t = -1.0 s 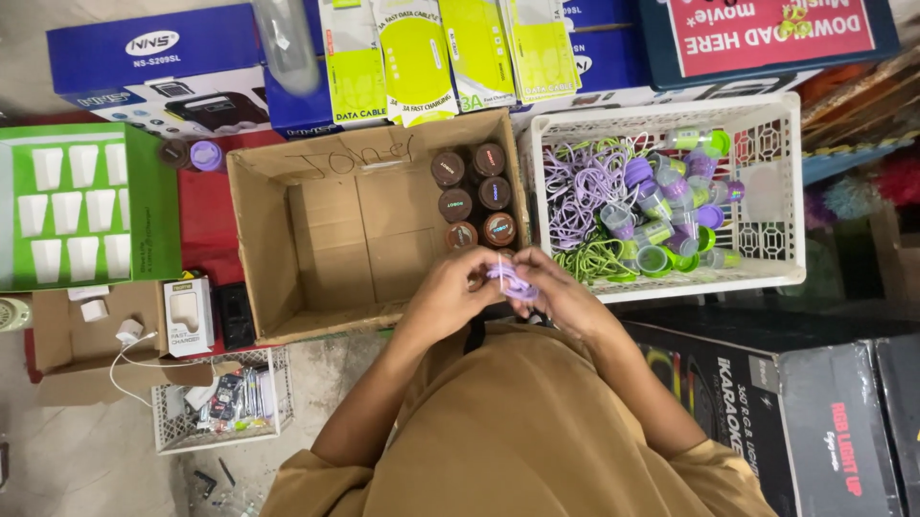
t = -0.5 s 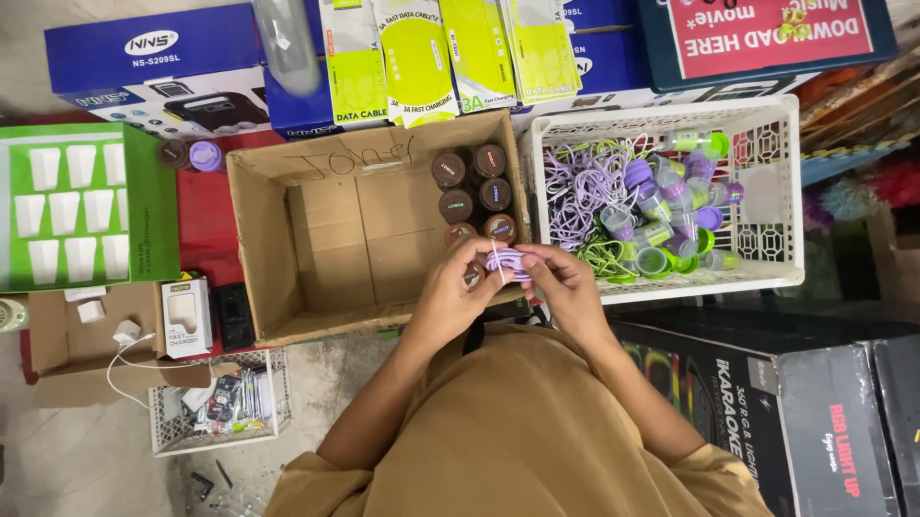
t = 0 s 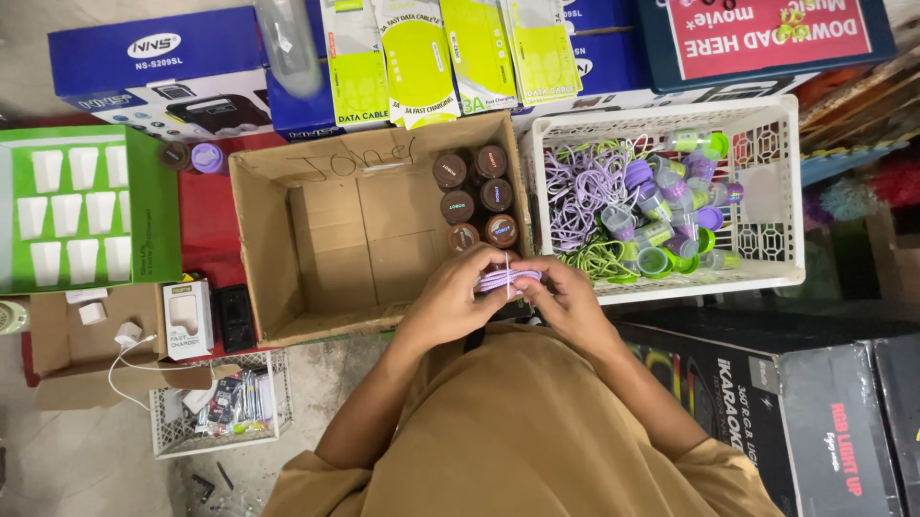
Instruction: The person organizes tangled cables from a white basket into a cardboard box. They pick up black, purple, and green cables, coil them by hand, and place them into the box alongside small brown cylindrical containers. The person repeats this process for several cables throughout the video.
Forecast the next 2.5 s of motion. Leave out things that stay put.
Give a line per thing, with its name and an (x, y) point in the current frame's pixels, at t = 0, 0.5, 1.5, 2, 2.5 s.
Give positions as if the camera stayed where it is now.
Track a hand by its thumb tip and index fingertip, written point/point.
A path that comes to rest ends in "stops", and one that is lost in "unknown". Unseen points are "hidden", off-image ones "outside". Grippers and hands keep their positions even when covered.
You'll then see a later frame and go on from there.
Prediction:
coiled purple cable: (507, 279) (529, 256) (574, 261) (625, 243) (659, 237)
left hand: (515, 290)/(508, 264) (540, 304)/(541, 283) (577, 291)/(584, 264) (605, 258)/(614, 256) (664, 274)/(663, 249)
right hand: (523, 282)/(517, 267) (545, 257)/(542, 246) (584, 260)/(579, 248) (641, 240)/(636, 231) (670, 239)/(666, 229)

